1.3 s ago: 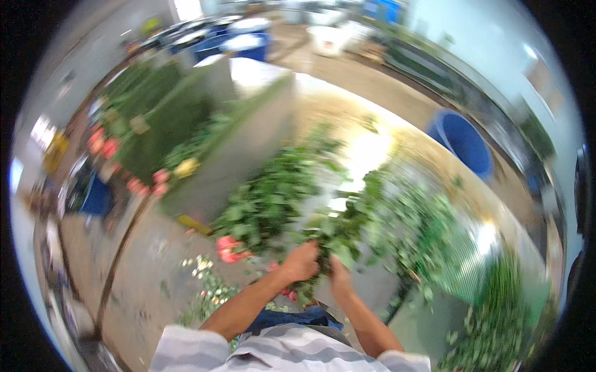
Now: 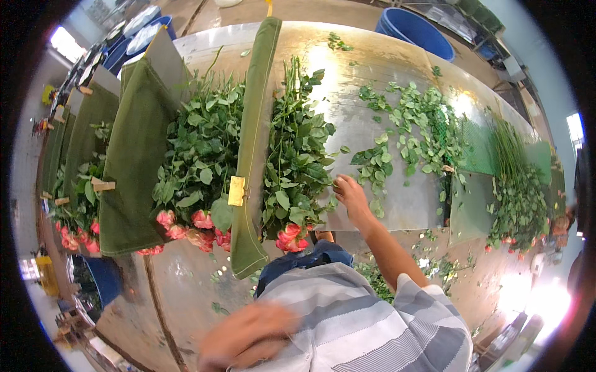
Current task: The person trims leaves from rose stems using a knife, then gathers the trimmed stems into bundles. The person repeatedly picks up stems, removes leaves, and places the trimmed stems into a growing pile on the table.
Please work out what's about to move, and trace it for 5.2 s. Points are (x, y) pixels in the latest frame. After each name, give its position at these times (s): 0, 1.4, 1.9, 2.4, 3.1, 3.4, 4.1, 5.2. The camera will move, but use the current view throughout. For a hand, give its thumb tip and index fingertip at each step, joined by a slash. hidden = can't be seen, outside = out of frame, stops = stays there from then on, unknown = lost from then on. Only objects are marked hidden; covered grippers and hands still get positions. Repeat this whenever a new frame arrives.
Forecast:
large bunch of pink roses: (515, 195) (515, 195) (515, 195) (515, 195) (515, 195) (515, 195) (515, 195) (542, 206)
pile of loose rose leaves: (405, 130) (405, 130) (405, 130) (405, 130) (380, 136) (379, 138) (351, 198) hidden
green plastic mesh wrap: (473, 147) (473, 147) (473, 147) (473, 147) (473, 147) (463, 137) stops
left hand: (283, 331)/(286, 294) (106, 324)/(77, 303) (66, 192)/(62, 181) (122, 343)/(129, 324) (307, 176)/(284, 158) (359, 109)/(354, 87) (359, 241)/(357, 226) (454, 248)/(450, 241)
right hand: (338, 176)/(333, 175) (326, 246)/(324, 252) (321, 262)/(322, 256) (330, 292)/(331, 294) (421, 160)/(436, 164) (413, 122)/(427, 121) (370, 220)/(370, 197) (519, 218)/(524, 210)

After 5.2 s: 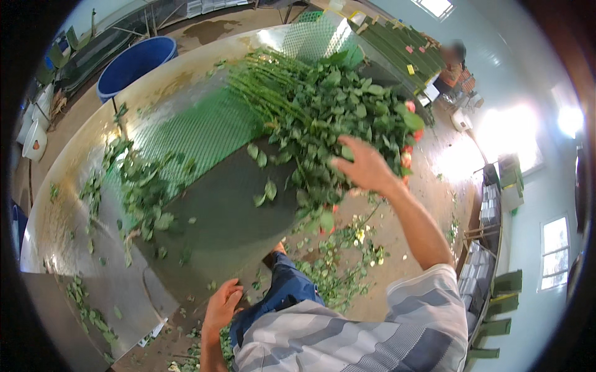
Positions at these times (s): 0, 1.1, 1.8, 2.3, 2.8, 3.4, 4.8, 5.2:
large bunch of pink roses: (331, 121) (326, 85) (267, 148) (246, 136) (87, 239) (128, 243) (77, 255) (77, 255)
small bunch of pink roses: hidden hidden hidden hidden hidden hidden (162, 211) (97, 217)
left hand: (239, 293)/(237, 281) (297, 154)/(305, 153) (256, 186)/(262, 183) (230, 188)/(241, 188) (119, 222)/(131, 205) (118, 280)/(116, 276) (112, 278)/(99, 253) (91, 239)/(104, 221)
right hand: (337, 161)/(345, 139) (317, 149)/(328, 127) (295, 158)/(304, 155) (253, 168)/(262, 156) (128, 225)/(133, 206) (117, 248)/(122, 228) (170, 228)/(186, 199) (100, 238)/(106, 213)

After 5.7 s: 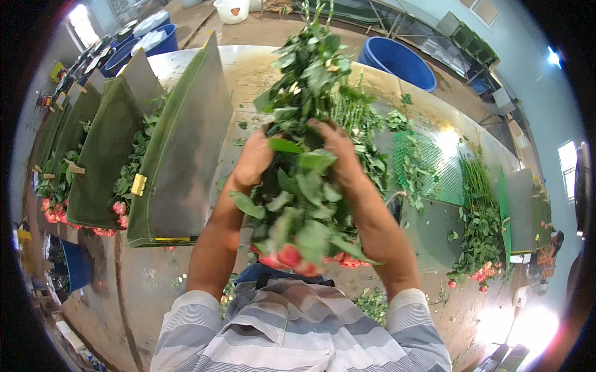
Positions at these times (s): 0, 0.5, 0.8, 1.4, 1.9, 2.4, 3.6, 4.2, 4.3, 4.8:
small bunch of pink roses: (300, 149) (261, 171) (260, 165) (251, 164) (250, 163) (256, 164) (257, 165) (248, 173) (247, 169) (245, 156)
left hand: (283, 136)/(284, 127) (239, 171)/(229, 159) (253, 191)/(246, 185) (225, 173)/(220, 167) (234, 179)/(231, 174) (249, 187)/(242, 188) (233, 188)/(236, 182) (250, 200)/(253, 191) (255, 211)/(257, 198) (235, 194)/(232, 191)
right hand: (312, 134)/(311, 125) (267, 174)/(282, 171) (271, 169)/(283, 172) (272, 162)/(286, 164) (257, 172)/(275, 178) (262, 179)/(276, 187) (277, 162)/(280, 169) (297, 155)/(291, 160) (296, 151)/(289, 154) (313, 146)/(301, 146)

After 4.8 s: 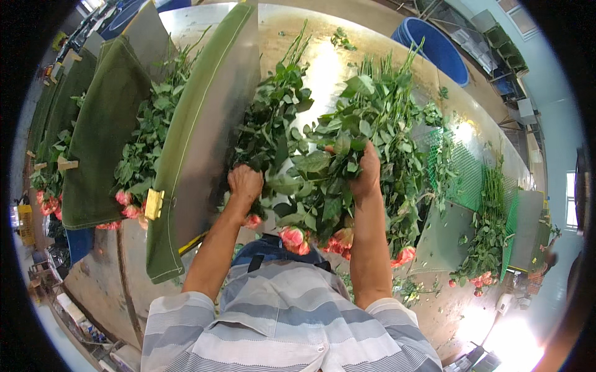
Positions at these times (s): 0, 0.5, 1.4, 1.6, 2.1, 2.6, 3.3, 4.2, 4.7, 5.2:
small bunch of pink roses: (270, 130) (267, 126) (282, 142) stops
leafy pink rose stem: hidden hidden hidden hidden hidden hidden hidden (295, 161) (249, 156) (307, 128)
left hand: (257, 173)/(253, 169) (242, 169)/(237, 164) (289, 183)/(280, 178) (289, 182)/(279, 175) (285, 191)/(280, 173) (280, 197)/(277, 178) (278, 194)/(274, 175) (252, 199)/(261, 175) (222, 235)/(217, 200) (285, 201)/(287, 176)
right hand: (359, 138)/(345, 135) (363, 147)/(345, 145) (295, 147)/(302, 153) (299, 149)/(302, 158) (308, 150)/(312, 155) (302, 151)/(309, 150) (302, 152)/(305, 151) (315, 129)/(317, 132) (285, 107)/(283, 103) (316, 156)/(301, 157)

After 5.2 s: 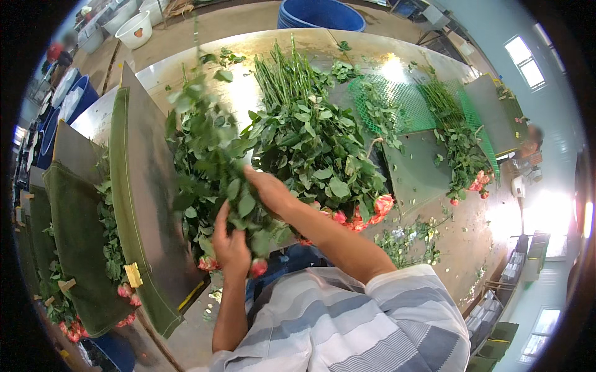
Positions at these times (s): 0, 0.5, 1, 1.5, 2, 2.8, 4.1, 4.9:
leafy pink rose stem: (222, 153) (408, 128) (391, 123) stops
leafy pink rose stem: hidden hidden hidden hidden hidden (268, 146) (249, 169) (246, 170)
left hand: (240, 222)/(230, 201) (288, 157)/(281, 153) (286, 153)/(283, 151) (224, 167)/(223, 164) (244, 178)/(239, 169) (269, 147)/(263, 142) (260, 219)/(251, 213) (252, 223)/(243, 218)
right hand: (245, 171)/(238, 179) (409, 143)/(408, 146) (372, 129)/(373, 119) (318, 152)/(325, 151) (319, 151)/(332, 144) (342, 132)/(341, 130) (296, 158)/(296, 160) (269, 187)/(267, 179)

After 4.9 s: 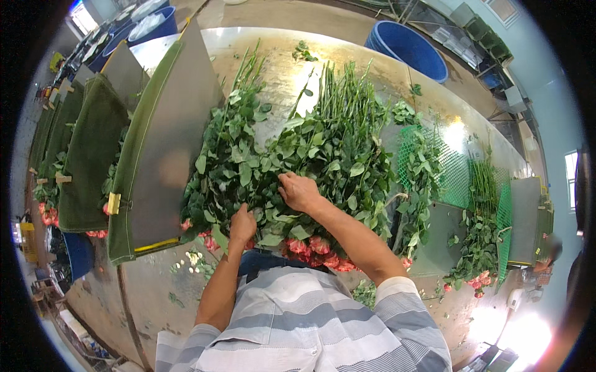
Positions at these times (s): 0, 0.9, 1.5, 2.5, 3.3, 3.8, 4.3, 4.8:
leafy pink rose stem: hidden hidden hidden hidden hidden (331, 157) (365, 163) (351, 169)
left hand: (251, 212)/(246, 204) (196, 210)/(186, 198) (287, 183)/(284, 176) (316, 190)/(308, 179) (293, 175)/(292, 169) (305, 182)/(303, 174) (311, 181)/(310, 175) (311, 169)/(311, 169)
right hand: (282, 188)/(284, 181) (329, 165)/(338, 169) (334, 165)/(342, 160) (395, 198)/(389, 193) (345, 195)/(352, 195) (319, 175)/(327, 168) (369, 161)/(363, 165) (340, 175)/(355, 169)

